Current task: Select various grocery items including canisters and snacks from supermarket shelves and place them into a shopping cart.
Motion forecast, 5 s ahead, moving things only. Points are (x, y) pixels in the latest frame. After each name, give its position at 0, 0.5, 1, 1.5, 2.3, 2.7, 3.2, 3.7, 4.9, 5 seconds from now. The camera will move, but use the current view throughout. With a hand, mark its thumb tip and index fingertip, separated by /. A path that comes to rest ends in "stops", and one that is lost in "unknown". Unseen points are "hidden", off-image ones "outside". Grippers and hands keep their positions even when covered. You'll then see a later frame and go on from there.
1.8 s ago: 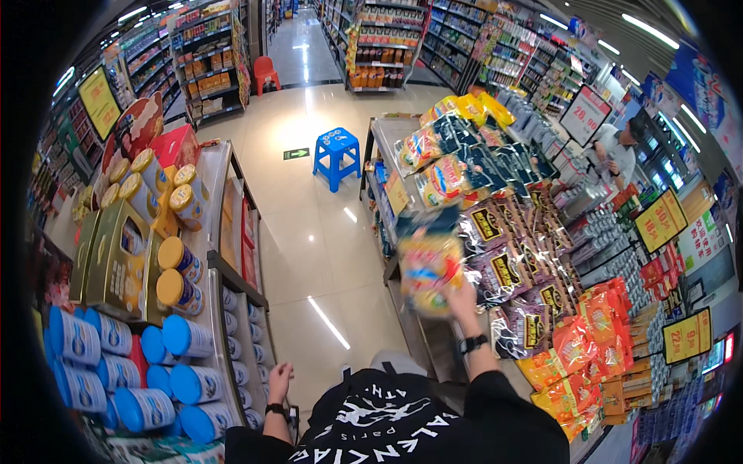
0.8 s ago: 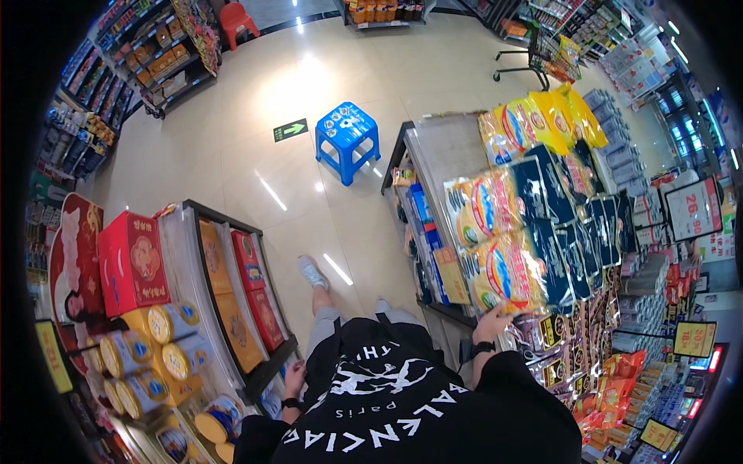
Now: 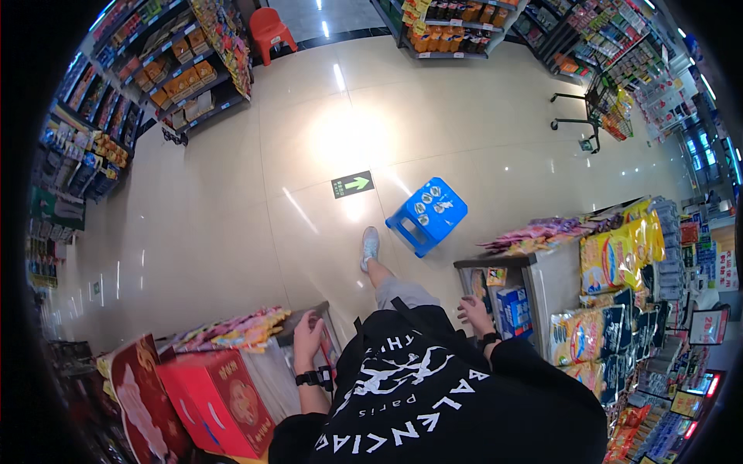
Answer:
left hand: (321, 321)/(314, 313) (292, 253)/(294, 252) (341, 120)/(340, 122) (455, 57)/(454, 59) (508, 80)/(504, 81) (579, 83)/(579, 82) (585, 84)/(582, 83) (594, 77)/(590, 71) stops
right hand: (461, 302)/(461, 299) (443, 191)/(443, 194) (466, 199)/(466, 203) (483, 182)/(482, 185) (559, 145)/(557, 150) (580, 148)/(578, 154) (604, 142)/(601, 145) (614, 120)/(613, 123) (605, 109)/(606, 113) (607, 110)/(608, 113)

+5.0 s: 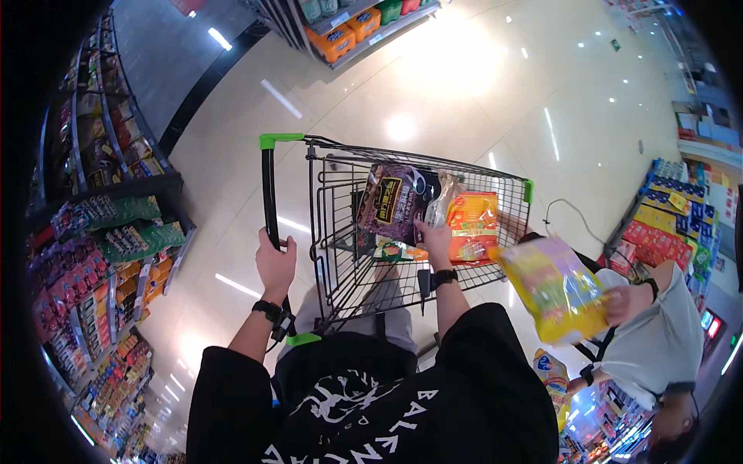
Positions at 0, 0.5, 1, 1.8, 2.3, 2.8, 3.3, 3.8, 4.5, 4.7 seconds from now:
bunch of purple black sesame paste bags: (397, 201) (428, 394) outside outside outside outside outside outside outside outside
left hand: (290, 239)/(274, 230) (341, 315)/(340, 279) (351, 441)/(379, 442) outside outside outside outside outside outside outside
right hand: (418, 222)/(427, 221) (421, 395)/(431, 393) outside outside outside (228, 463)/(227, 461) (202, 454)/(204, 450) outside outside outside

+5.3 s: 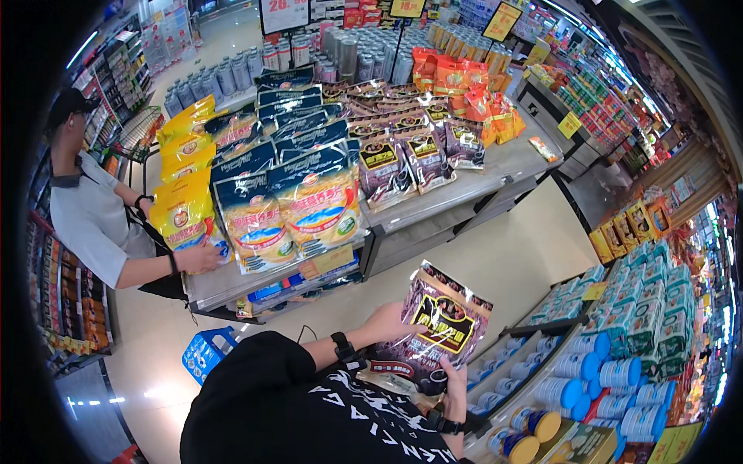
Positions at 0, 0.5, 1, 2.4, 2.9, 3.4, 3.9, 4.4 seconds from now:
bunch of purple black sesame paste bags: (432, 328) (439, 170) (408, 165) (408, 162) (408, 162) hidden hidden hidden
left hand: (423, 329)/(417, 312) (417, 202)/(409, 195) (379, 228)/(371, 223) (352, 435)/(345, 440) outside outside outside (160, 434)/(161, 432)
right hand: (441, 360)/(447, 349) (448, 209)/(458, 188) (402, 201)/(410, 173) (339, 312)/(340, 307) (208, 374)/(208, 370) (231, 355)/(232, 350) (187, 371)/(191, 366) (149, 356)/(151, 351)

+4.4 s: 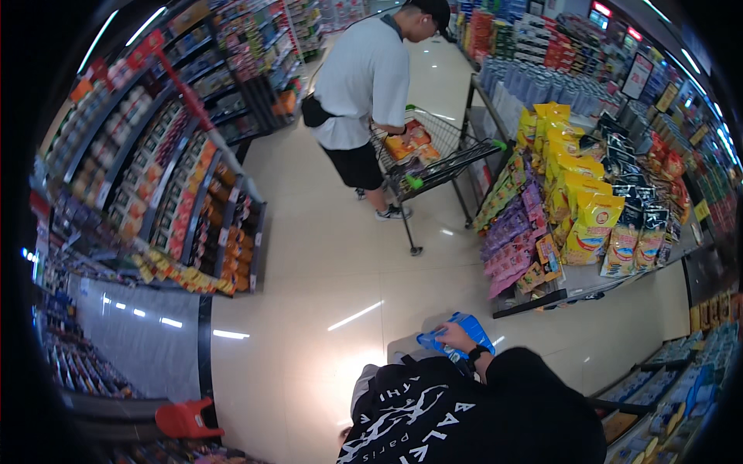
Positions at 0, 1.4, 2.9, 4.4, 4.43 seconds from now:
white and orange powder packet: hidden (413, 130) (413, 130) (466, 173) (467, 172)
white and orange powder packet: hidden (431, 125) (416, 160) (477, 186) (478, 187)
left hand: (352, 428)/(355, 426) (399, 191)/(379, 186) (383, 187)/(381, 182) (468, 187)/(472, 180) (467, 183)/(470, 177)
right hand: (436, 339)/(434, 332) (438, 159)/(438, 156) (413, 165)/(418, 163) (487, 159)/(510, 152) (489, 160)/(514, 153)

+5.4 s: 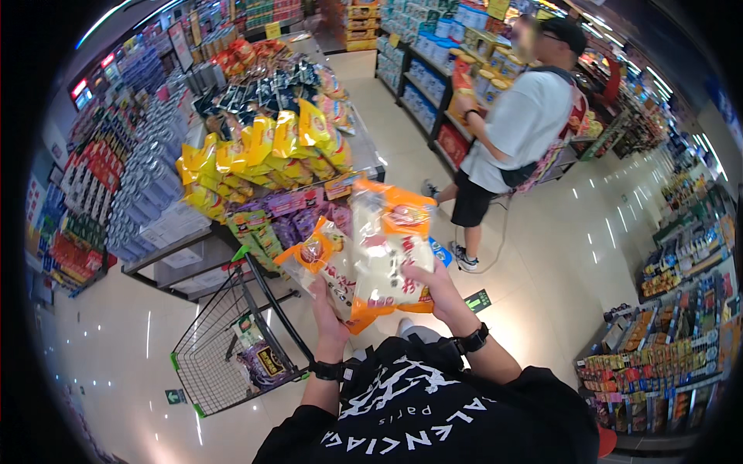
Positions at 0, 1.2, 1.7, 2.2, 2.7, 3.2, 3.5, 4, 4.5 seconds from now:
white and orange powder packet: (324, 267) (442, 235) (439, 158) (440, 125) (408, 98) (373, 73) (340, 66) (333, 58) (362, 31)
white and orange powder packet: (391, 252) (595, 240) (569, 160) (521, 108) (460, 74) (408, 44) (384, 34) (375, 19) (407, 30)
left hand: (315, 279)/(329, 268) (477, 213)/(483, 194) (454, 141)/(456, 129) (439, 106)/(440, 115) (410, 79)/(413, 83) (375, 57)/(374, 63) (347, 50)/(348, 53) (345, 43)/(349, 43) (372, 21)/(374, 22)
right hand: (405, 271)/(403, 257) (593, 246)/(580, 233) (569, 164)/(557, 156) (522, 107)/(509, 103) (465, 74)/(458, 76) (416, 38)/(406, 40) (392, 28)/(386, 31) (384, 15)/(376, 14) (402, 22)/(396, 24)

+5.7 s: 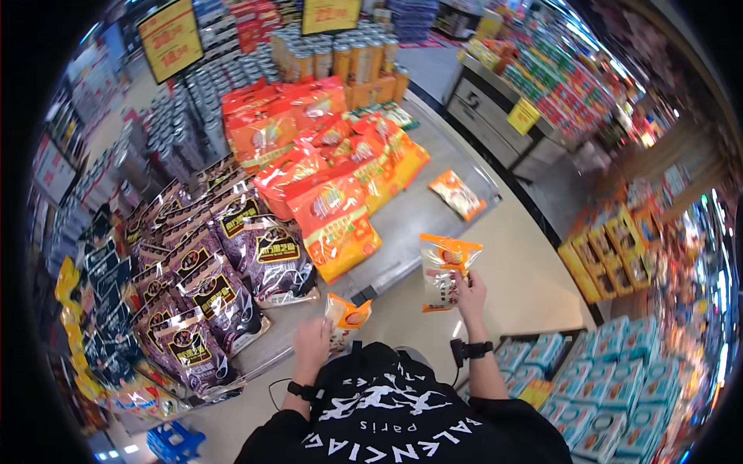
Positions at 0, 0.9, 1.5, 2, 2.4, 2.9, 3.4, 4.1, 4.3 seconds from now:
white and orange powder packet: (344, 321) (392, 230) hidden hidden hidden hidden hidden hidden hidden
white and orange powder packet: (445, 273) (425, 221) (425, 221) (425, 221) hidden hidden hidden hidden hidden
left hand: (329, 324)/(326, 331) (389, 234)/(380, 240) (400, 365)/(385, 370) (384, 444)/(373, 447) outside outside outside outside outside
right hand: (459, 273)/(459, 281) (406, 224)/(399, 217) (408, 227)/(403, 219) (348, 319)/(338, 304) (354, 367)/(357, 361) (231, 458)/(230, 455) (237, 438)/(233, 433) outside outside

